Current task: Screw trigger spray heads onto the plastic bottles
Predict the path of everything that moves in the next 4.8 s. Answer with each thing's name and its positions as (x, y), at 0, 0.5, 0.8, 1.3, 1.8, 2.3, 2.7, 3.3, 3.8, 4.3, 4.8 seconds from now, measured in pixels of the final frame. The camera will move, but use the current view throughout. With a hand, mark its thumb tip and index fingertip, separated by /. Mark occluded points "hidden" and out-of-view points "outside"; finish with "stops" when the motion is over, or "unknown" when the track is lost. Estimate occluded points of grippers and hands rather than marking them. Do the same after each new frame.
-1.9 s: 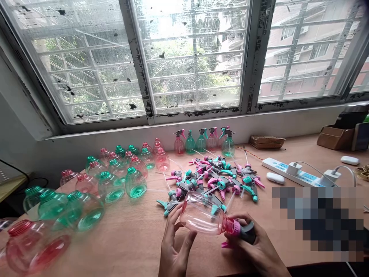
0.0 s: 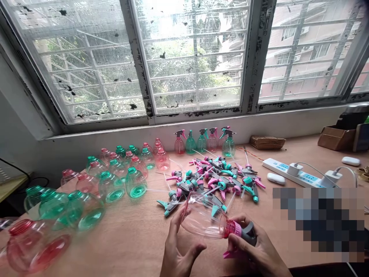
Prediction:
left hand: (201, 240)/(185, 207) (197, 231)/(188, 208) (203, 239)/(185, 207) (201, 236)/(187, 206) (199, 235)/(186, 207) (198, 234)/(184, 206) (198, 233)/(186, 207) (197, 233)/(185, 207) (197, 231)/(185, 206) (197, 231)/(185, 205) (201, 235)/(185, 206)

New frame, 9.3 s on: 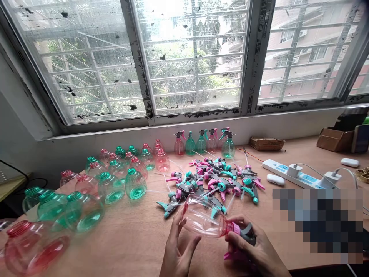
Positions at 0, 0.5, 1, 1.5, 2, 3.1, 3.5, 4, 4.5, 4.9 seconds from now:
left hand: (195, 231)/(185, 207) (198, 233)/(185, 207) (199, 234)/(185, 207) (197, 233)/(184, 208) (197, 232)/(185, 207) (195, 232)/(185, 207) (195, 232)/(183, 207) (203, 238)/(187, 207) (195, 231)/(189, 211) (199, 237)/(186, 210)
right hand: (228, 231)/(227, 226) (228, 233)/(227, 227) (228, 233)/(227, 226) (228, 233)/(227, 226) (228, 233)/(227, 228) (230, 231)/(226, 224) (229, 234)/(227, 228) (231, 229)/(228, 224) (234, 226)/(232, 221) (232, 231)/(229, 225)

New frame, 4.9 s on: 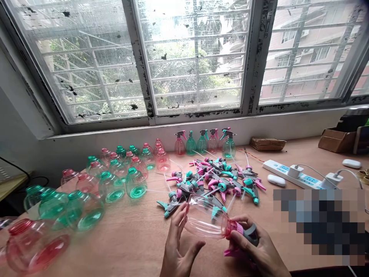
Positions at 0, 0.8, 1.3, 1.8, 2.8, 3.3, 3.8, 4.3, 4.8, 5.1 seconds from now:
left hand: (199, 236)/(186, 210) (195, 234)/(187, 215) (195, 232)/(184, 208) (192, 230)/(186, 210) (189, 230)/(186, 208) (193, 233)/(185, 210) (197, 238)/(184, 211) (197, 237)/(184, 208) (193, 231)/(187, 208) (193, 234)/(184, 210)
right hand: (232, 231)/(230, 225) (234, 229)/(229, 223) (231, 231)/(229, 226) (231, 232)/(229, 226) (230, 232)/(229, 226) (230, 235)/(229, 227) (227, 237)/(229, 229) (228, 236)/(229, 227) (230, 233)/(229, 225) (227, 237)/(229, 228)

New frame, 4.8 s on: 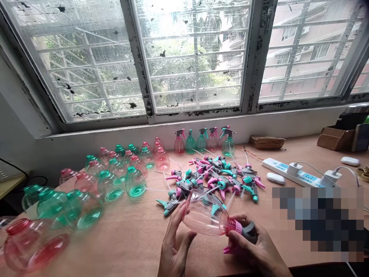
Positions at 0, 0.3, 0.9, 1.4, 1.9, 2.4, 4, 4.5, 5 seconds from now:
pink and grey trigger spray head: (246, 232) (243, 234) (244, 234) (246, 232) (246, 231) (246, 230) hidden hidden (241, 225)

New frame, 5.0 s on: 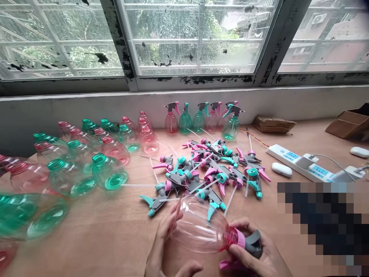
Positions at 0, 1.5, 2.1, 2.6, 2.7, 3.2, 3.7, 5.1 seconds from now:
translucent pink plastic bottle: (199, 226) (200, 231) (200, 230) (200, 234) (199, 234) (200, 235) (201, 237) (198, 241)
pink and grey trigger spray head: (248, 244) (252, 253) (254, 254) (255, 256) (255, 256) (256, 257) (254, 257) (250, 256)
left hand: (199, 260)/(175, 214) (196, 258)/(177, 216) (192, 253)/(176, 214) (190, 257)/(174, 218) (190, 260)/(174, 217) (192, 259)/(175, 215) (194, 266)/(175, 218) (193, 267)/(173, 220)
right hand: (230, 248)/(228, 233) (232, 256)/(229, 237) (233, 256)/(229, 238) (235, 259)/(230, 239) (233, 261)/(230, 241) (236, 259)/(233, 245) (233, 259)/(231, 244) (229, 263)/(228, 243)

